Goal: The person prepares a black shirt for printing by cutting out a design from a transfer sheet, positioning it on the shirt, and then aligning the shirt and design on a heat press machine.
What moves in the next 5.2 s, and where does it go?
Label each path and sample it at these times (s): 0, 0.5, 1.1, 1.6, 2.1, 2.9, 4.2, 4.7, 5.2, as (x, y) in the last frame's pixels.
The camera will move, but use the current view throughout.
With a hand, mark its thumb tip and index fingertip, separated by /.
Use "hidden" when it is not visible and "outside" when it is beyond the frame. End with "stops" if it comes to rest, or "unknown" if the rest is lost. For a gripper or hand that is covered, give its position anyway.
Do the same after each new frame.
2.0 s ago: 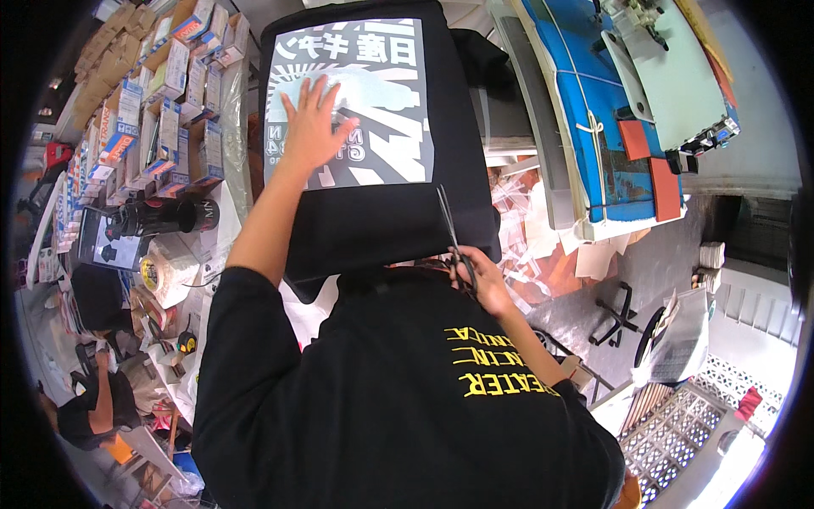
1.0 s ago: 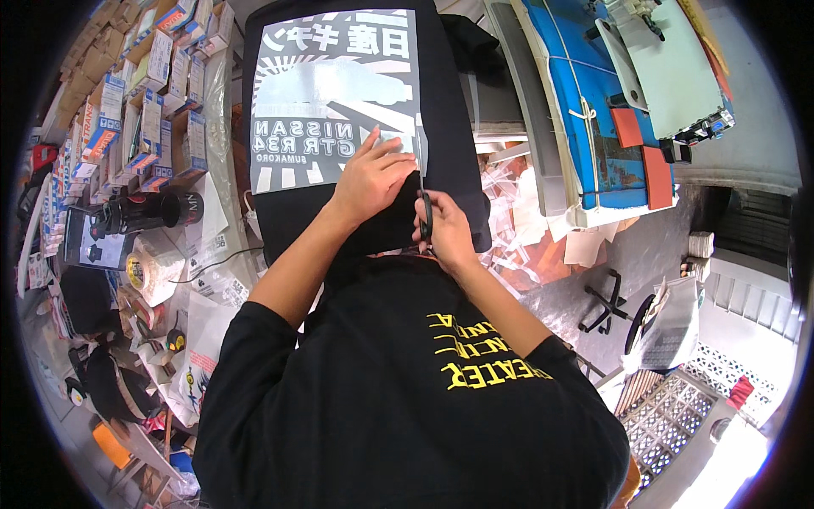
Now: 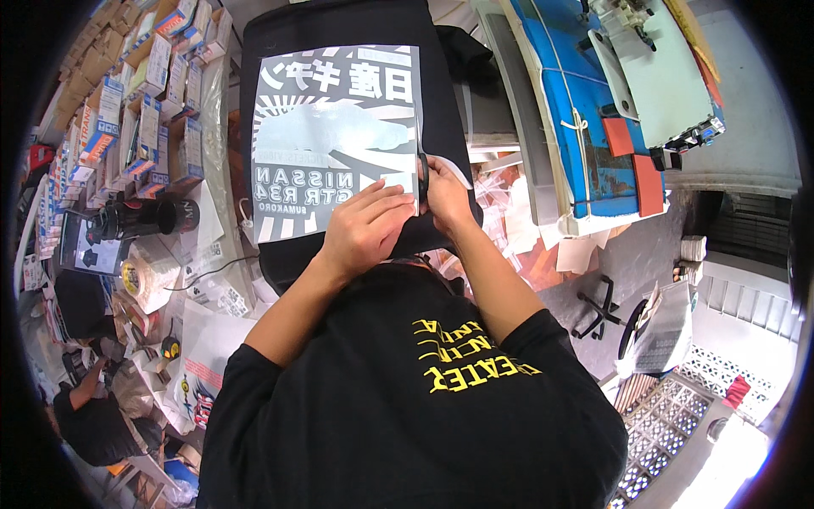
black-handled scissors: (421, 165) (422, 136) (426, 122) (427, 112) (518, 153) (704, 59) hidden hidden hidden
car design transfer sheet: (336, 137) (332, 145) (334, 154) (334, 154) (341, 99) (368, 121) (344, 105) stops
left hand: (401, 214)/(409, 208) (396, 229)/(405, 224) (401, 234)/(409, 230) (399, 244)/(407, 240) (244, 170)/(244, 165) (330, 205)/(326, 167) (312, 228)/(298, 194) (306, 227)/(298, 201) (308, 228)/(300, 201)
right hand: (422, 168)/(411, 165) (420, 138)/(413, 136) (419, 124)/(415, 128) (418, 111)/(416, 117) (516, 167)/(525, 151) (707, 60)/(705, 52) (418, 196)/(426, 165) (421, 192)/(428, 166) (423, 191)/(429, 166)

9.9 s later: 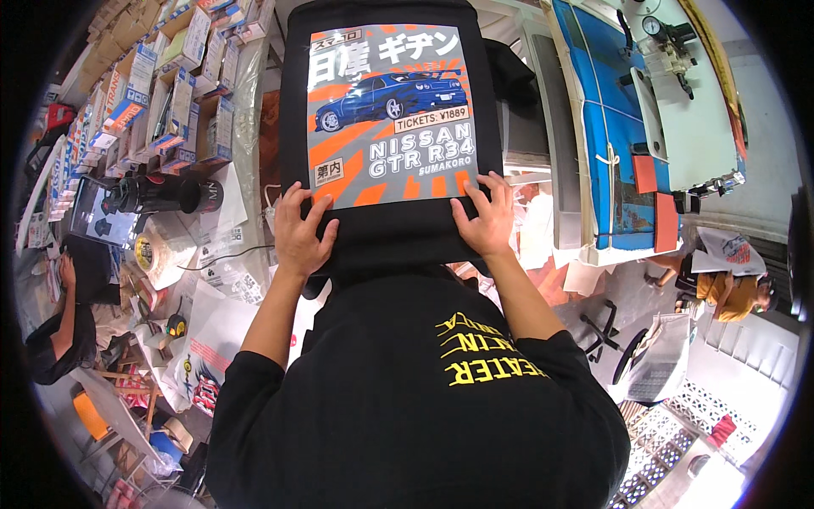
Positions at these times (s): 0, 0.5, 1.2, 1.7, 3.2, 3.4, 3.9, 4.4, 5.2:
left hand: (333, 222)/(328, 200) (334, 221)/(328, 198) (334, 222)/(329, 199) (265, 117)/(294, 115) (222, 97)/(239, 91) (257, 153)/(266, 153) (242, 202)/(242, 190) (243, 200)/(239, 181) (322, 222)/(325, 203)
right hand: (458, 202)/(468, 185) (460, 201)/(469, 185) (464, 197)/(472, 187) (515, 99)/(474, 113) (517, 84)/(501, 87) (512, 144)/(498, 149) (531, 180)/(530, 183) (537, 182)/(545, 180) (464, 215)/(473, 191)

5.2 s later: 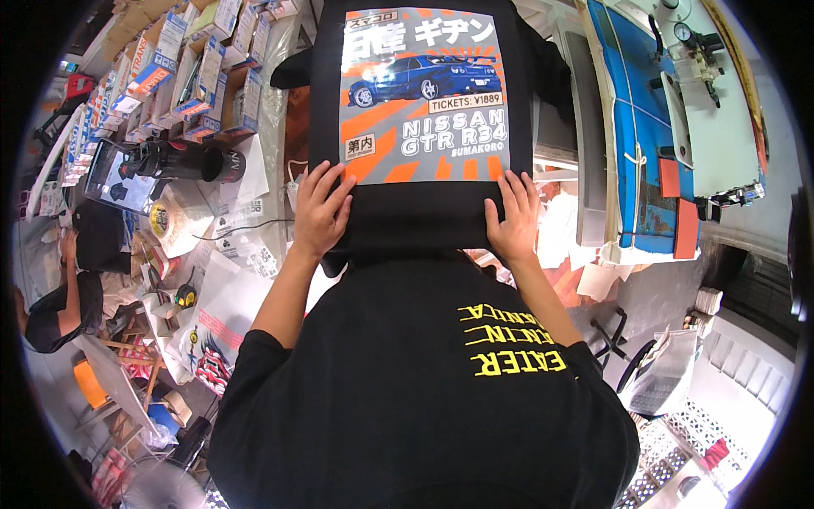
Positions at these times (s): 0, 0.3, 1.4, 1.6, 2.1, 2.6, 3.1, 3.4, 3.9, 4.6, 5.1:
heat press head with blue platen: (661, 127) (661, 127) (658, 121) (645, 111) (532, 94) (402, 101) (416, 111) stops
left hand: (347, 197)/(352, 178) (345, 195)/(349, 177) (344, 194)/(347, 176) (346, 194)/(350, 175) (320, 184)/(321, 166) (282, 259)/(278, 246) (366, 318)/(360, 309) (391, 357)/(389, 351) (441, 375)/(439, 374) (396, 347)/(395, 345) (373, 317)/(368, 316)
right hand: (491, 202)/(502, 179) (491, 202)/(501, 179) (697, 189)/(697, 201) (683, 186)/(688, 195) (559, 168)/(680, 143) (412, 154)/(507, 68) (405, 140)/(466, 62) (419, 183)/(432, 125) (403, 163)/(413, 107) (399, 160)/(418, 121) (420, 146)/(445, 132)

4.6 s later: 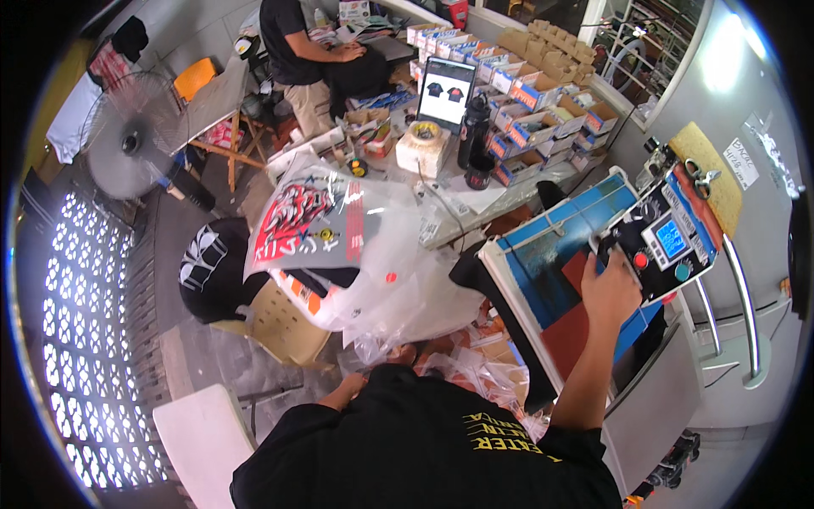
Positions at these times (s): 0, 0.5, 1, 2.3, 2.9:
left hand: (364, 385)/(364, 384) (388, 351)/(383, 348) (401, 338)/(397, 335) (388, 357)/(382, 352) (397, 344)/(392, 342)
right hand: (595, 256)/(614, 253) (606, 261)/(620, 266) (602, 258)/(616, 267) (600, 262)/(617, 264) (608, 267)/(620, 276)

